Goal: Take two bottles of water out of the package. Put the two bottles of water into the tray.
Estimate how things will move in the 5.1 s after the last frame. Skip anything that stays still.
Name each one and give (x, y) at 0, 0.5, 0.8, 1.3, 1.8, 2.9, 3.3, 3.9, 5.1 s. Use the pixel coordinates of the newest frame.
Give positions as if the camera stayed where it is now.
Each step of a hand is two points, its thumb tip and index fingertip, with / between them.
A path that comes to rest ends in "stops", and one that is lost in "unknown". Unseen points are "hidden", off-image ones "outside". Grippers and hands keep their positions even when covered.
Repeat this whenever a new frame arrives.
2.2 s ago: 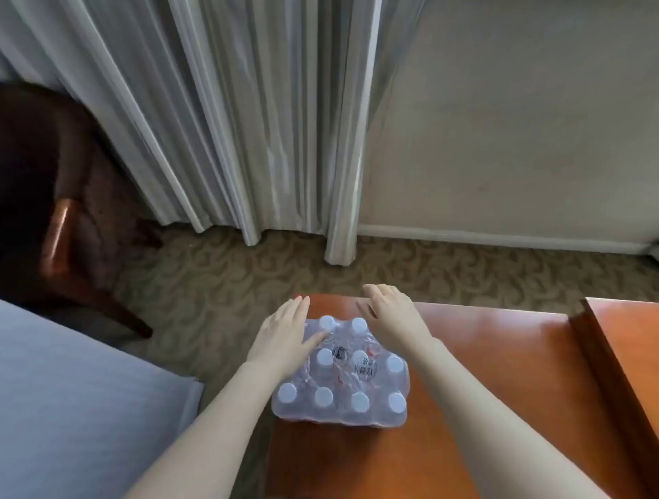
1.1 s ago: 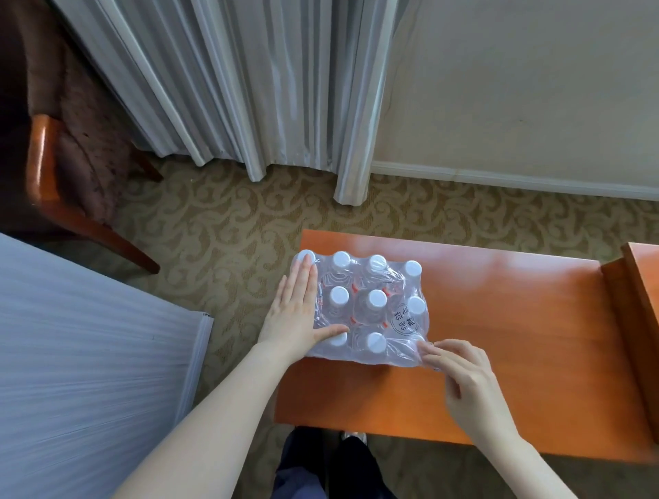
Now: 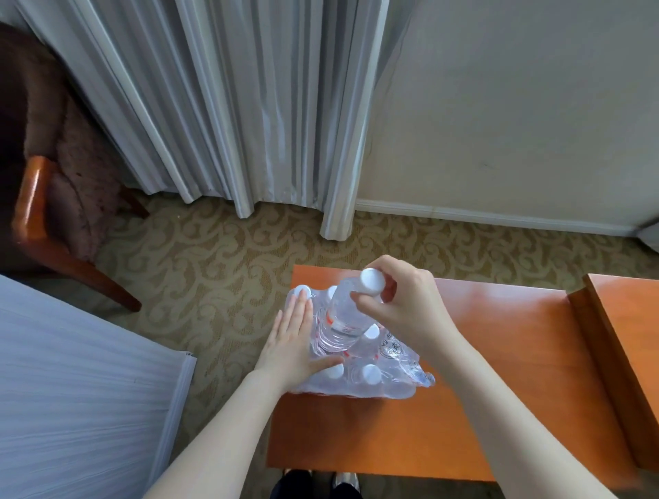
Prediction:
clear water bottle with white cap: (348, 313) (364, 308) (345, 293) (341, 287) (336, 292) outside outside hidden hidden
clear water bottle with white cap: (369, 341) (369, 341) (369, 341) (361, 341) (372, 334) outside hidden hidden hidden
left hand: (345, 357)/(304, 292) (396, 305)/(392, 268) (376, 279)/(364, 267) (369, 273)/(361, 255) (362, 270)/(356, 256) outside unknown
right hand: (358, 298)/(369, 288) (364, 286)/(373, 271) (379, 265)/(388, 246) (355, 340)/(370, 327) (366, 325)/(396, 328) outside unknown

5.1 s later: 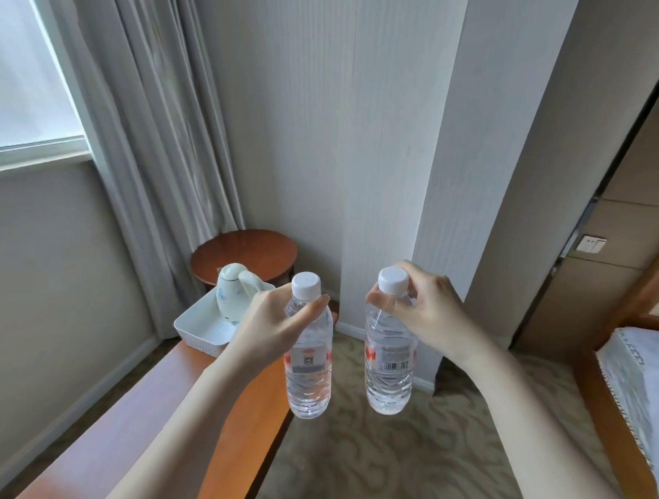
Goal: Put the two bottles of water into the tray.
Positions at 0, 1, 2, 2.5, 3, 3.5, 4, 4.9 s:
clear water bottle with white cap: (308, 348) (286, 246) (274, 319) (273, 323) (273, 323) (269, 319) (221, 284) (191, 295)
clear water bottle with white cap: (390, 343) (314, 226) (283, 302) (281, 308) (281, 308) (280, 301) (240, 271) (202, 284)
left hand: (325, 296)/(307, 318) (289, 224)/(281, 240) (280, 308)/(266, 308) (279, 314)/(263, 313) (282, 318)/(261, 317) (270, 321)/(259, 317) (212, 264)/(198, 268) (181, 283)/(173, 287)
right hand: (369, 292)/(382, 288) (298, 212)/(302, 215) (276, 304)/(272, 298) (277, 310)/(272, 304) (284, 311)/(273, 301) (273, 298)/(267, 294) (229, 264)/(228, 258) (195, 279)/(194, 275)

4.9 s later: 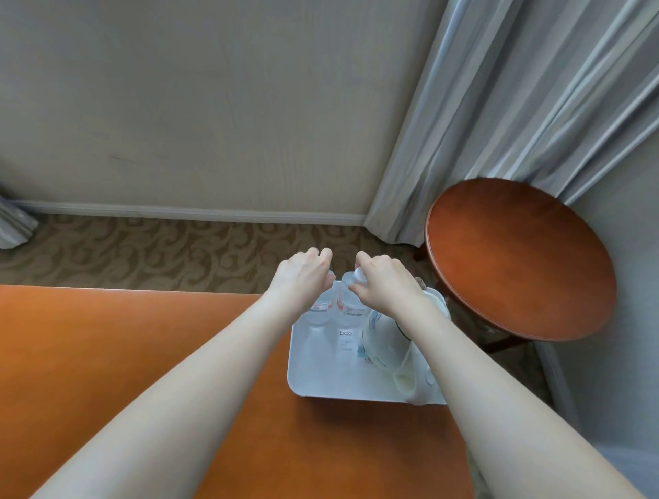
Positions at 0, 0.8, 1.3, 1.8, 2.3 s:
left hand: (332, 266)/(320, 261) (312, 281)/(324, 266) (332, 268)/(314, 262) (332, 268)/(314, 266) (338, 274)/(311, 269)
right hand: (352, 279)/(363, 268) (355, 282)/(343, 265) (346, 270)/(359, 264) (345, 271)/(359, 263) (343, 274)/(367, 270)

